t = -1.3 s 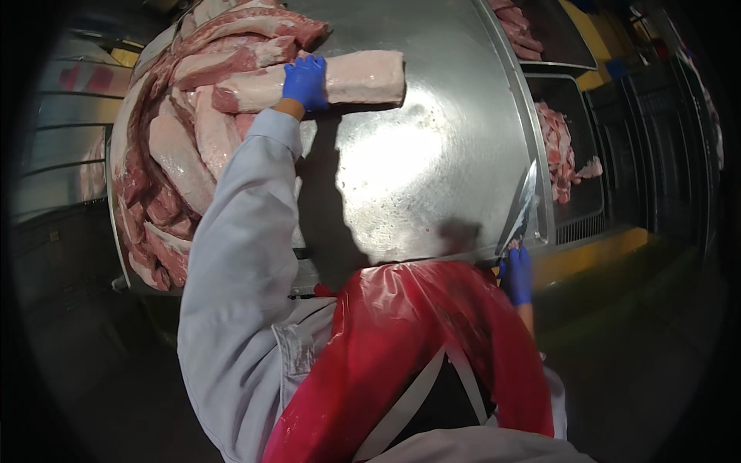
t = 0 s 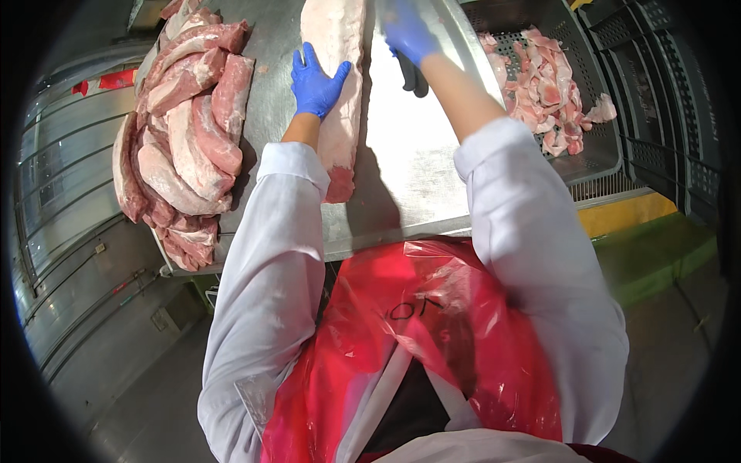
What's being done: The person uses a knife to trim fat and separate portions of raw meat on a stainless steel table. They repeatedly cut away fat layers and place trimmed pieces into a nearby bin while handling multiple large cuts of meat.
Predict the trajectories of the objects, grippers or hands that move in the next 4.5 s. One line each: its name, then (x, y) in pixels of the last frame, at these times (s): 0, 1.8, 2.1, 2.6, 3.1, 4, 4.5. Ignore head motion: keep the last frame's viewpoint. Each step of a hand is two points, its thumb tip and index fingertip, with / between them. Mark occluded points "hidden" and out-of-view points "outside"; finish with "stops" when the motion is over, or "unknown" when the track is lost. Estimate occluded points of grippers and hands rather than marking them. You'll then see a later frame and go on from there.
large black-handled knife: (402, 46) (390, 229) (486, 239) (527, 142) (372, 90) (317, 162) (322, 196)
long pork loin with fat cap: (336, 87) (370, 79) (362, 78) (340, 113) (355, 109) (355, 107) (351, 113)
long strip of pink meat: hidden hidden hidden hidden (332, 55) (249, 136) (227, 198)
left hand: (353, 63)/(308, 39) (364, 52)/(318, 31) (364, 44)/(313, 25) (318, 61)/(319, 51) (324, 58)/(324, 53) (222, 76)/(226, 62) (151, 121)/(149, 110)
right hand: (387, 21)/outside (402, 250)/(402, 214) (484, 254)/(500, 213) (530, 193)/(545, 147) (367, 84)/(356, 55) (330, 166)/(309, 145) (338, 199)/(320, 184)

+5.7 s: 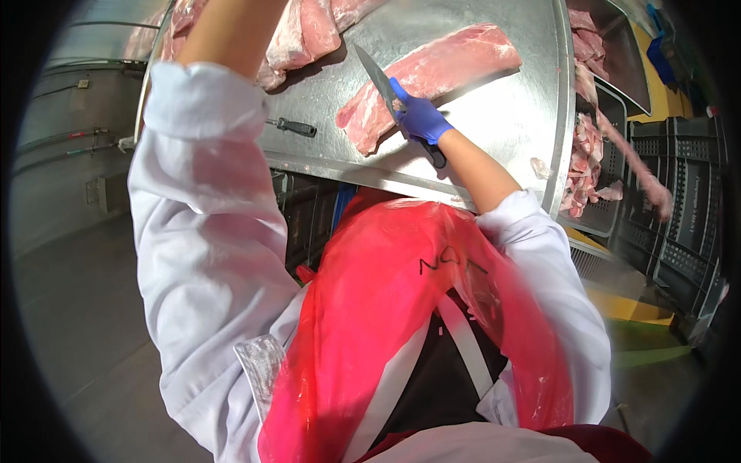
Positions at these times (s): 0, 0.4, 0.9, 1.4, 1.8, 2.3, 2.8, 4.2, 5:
large black-handled knife: (395, 103) (399, 117) (391, 158) (440, 115) (416, 112) (413, 104) (397, 101) (473, 116) (532, 110)
long pork loin with fat cap: (428, 76) (428, 76) (428, 76) (390, 71) (387, 55) (375, 54) (375, 57) (362, 61) (451, 87)
right hand: (404, 112)/(397, 85) (404, 126)/(403, 95) (407, 174)/(404, 149) (447, 142)/(452, 101) (426, 130)/(426, 95) (419, 122)/(417, 85) (402, 112)/(398, 79) (475, 126)/(472, 92) (523, 121)/(530, 109)

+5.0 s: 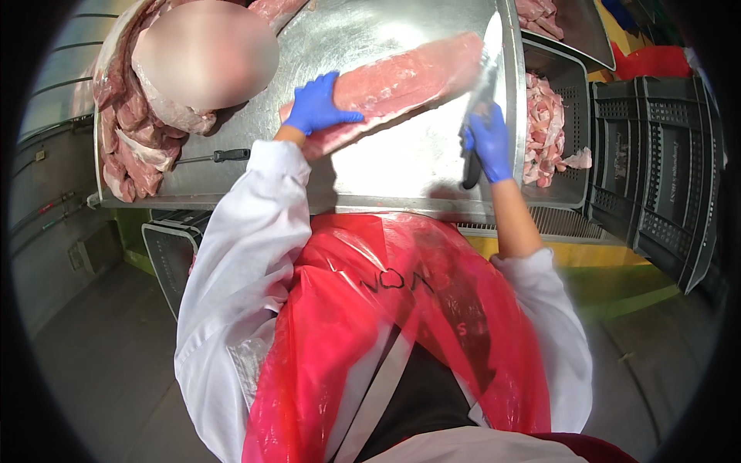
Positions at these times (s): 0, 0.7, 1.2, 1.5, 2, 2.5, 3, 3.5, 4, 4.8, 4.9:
large black-handled knife: (480, 102) (427, 43) (330, 66) (357, 81) (362, 83) (417, 127) (474, 169) (400, 114) (481, 191) (491, 112) (469, 125)
long pork loin with fat cap: (388, 90) (427, 95) (422, 99) (429, 100) (432, 101) (412, 87) (430, 92) (430, 92) (430, 92) (416, 100) (407, 108)
small fatty meat trimming: hidden hidden hidden hidden hidden (303, 70) (295, 100) (302, 97) (302, 97) (166, 259) (175, 265)
thin sliver of meat: hidden hidden hidden hidden hidden hidden (413, 130) (424, 130) (355, 122) (166, 260) (175, 265)
left hand: (360, 117)/(335, 72) (355, 63)/(357, 68) (338, 70)/(341, 76) (335, 71)/(341, 75) (336, 59)/(338, 61) (300, 66)/(307, 68) (270, 93)/(275, 97) (401, 137)/(401, 133) (340, 120)/(335, 117) (162, 262)/(163, 258) (174, 266)/(169, 272)
right hand: (471, 116)/(479, 100) (427, 62)/(439, 45) (357, 74)/(334, 51) (379, 86)/(354, 66) (388, 86)/(357, 68) (447, 140)/(418, 110) (504, 197)/(480, 164) (449, 143)/(420, 114) (513, 234)/(496, 200) (487, 133)/(504, 101) (466, 149)/(483, 117)

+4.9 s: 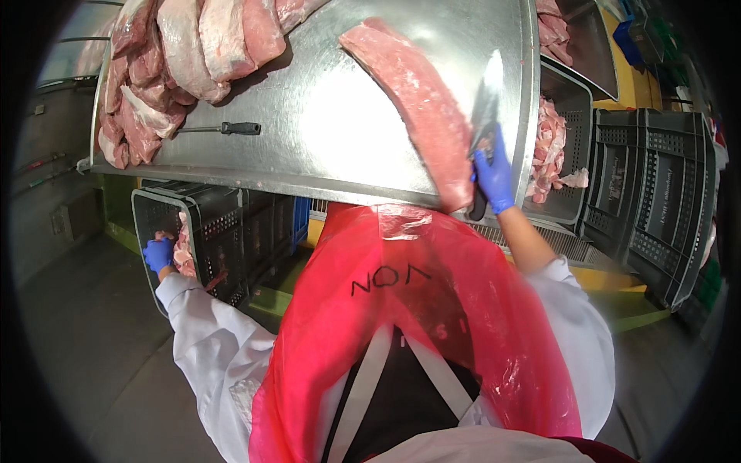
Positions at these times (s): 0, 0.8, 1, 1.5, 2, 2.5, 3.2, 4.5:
large black-handled knife: (484, 130) (535, 190) (527, 178) (440, 52) (415, 75) (456, 150) (415, 73) (369, 89)
long pork loin with fat cap: (425, 106) (316, 81) (345, 58) (351, 63) (347, 69) (352, 77) (366, 68) (342, 80)
left hand: (161, 237)/(155, 243) (307, 70)/(309, 57) (350, 87)/(326, 41) (345, 88)/(338, 48) (346, 89)/(339, 52) (395, 84)/(385, 56) (401, 42)/(397, 49) outside
right hand: (478, 152)/(498, 125) (521, 205)/(540, 192) (514, 191)/(529, 182) (428, 50)/(446, 28) (407, 83)/(432, 57) (449, 157)/(471, 129) (415, 84)/(420, 57) (369, 102)/(366, 72)

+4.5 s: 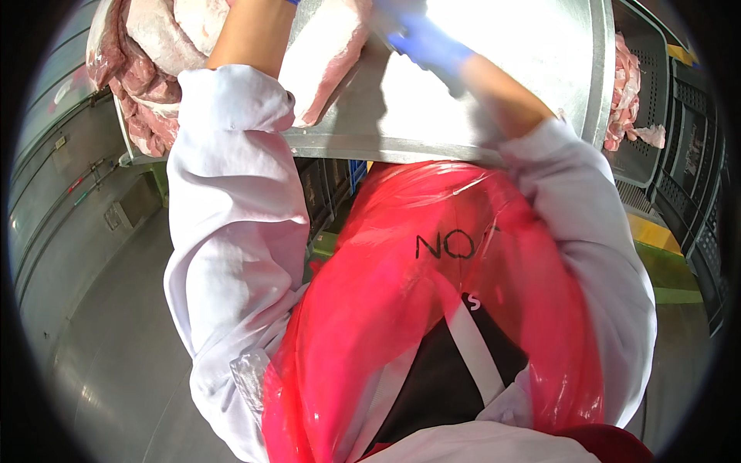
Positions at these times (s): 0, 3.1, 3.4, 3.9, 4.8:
large black-handled knife: (394, 29) (382, 110) (505, 75) outside (555, 56)
long pork loin with fat cap: (336, 41) (350, 205) (350, 205) (354, 31) (501, 26)
right hand: (396, 45)/(385, 9) (386, 112)/(357, 75) (496, 68)/(510, 28) outside (548, 50)/(568, 23)

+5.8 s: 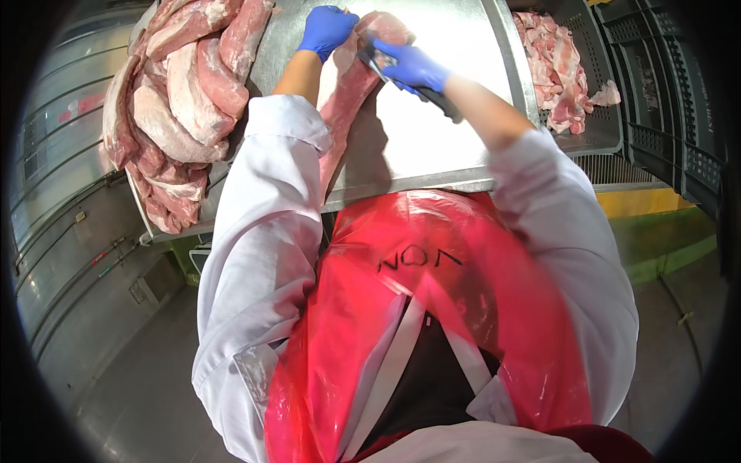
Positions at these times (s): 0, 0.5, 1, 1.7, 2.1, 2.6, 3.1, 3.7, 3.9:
large black-handled knife: (388, 67) (381, 93) (352, 97) (406, 134) (335, 111) (344, 138) (342, 165) (329, 172) (315, 163)
long pork loin with fat cap: (346, 93) (264, 159) (206, 207) (273, 162) (252, 204) (234, 274) (217, 291) (229, 253) (233, 246)
thin strip of pale fat: (351, 37) (329, 59) (315, 68) (286, 131) (307, 107) (304, 117) (287, 131) (258, 171) (258, 178)
left hand: (352, 19)/(345, 25) (320, 22)/(320, 30) (295, 22)/(293, 29) (252, 129)/(238, 114) (302, 104)/(300, 85) (299, 93)/(298, 82) (274, 90)/(275, 82) (235, 114)/(232, 110) (232, 120)/(230, 117)
right hand: (391, 73)/(377, 45) (391, 100)/(369, 70) (377, 110)/(352, 82) (414, 135)/(396, 102) (344, 116)/(329, 89) (345, 142)/(331, 114) (349, 168)/(332, 139) (334, 174)/(317, 151) (331, 175)/(311, 149)

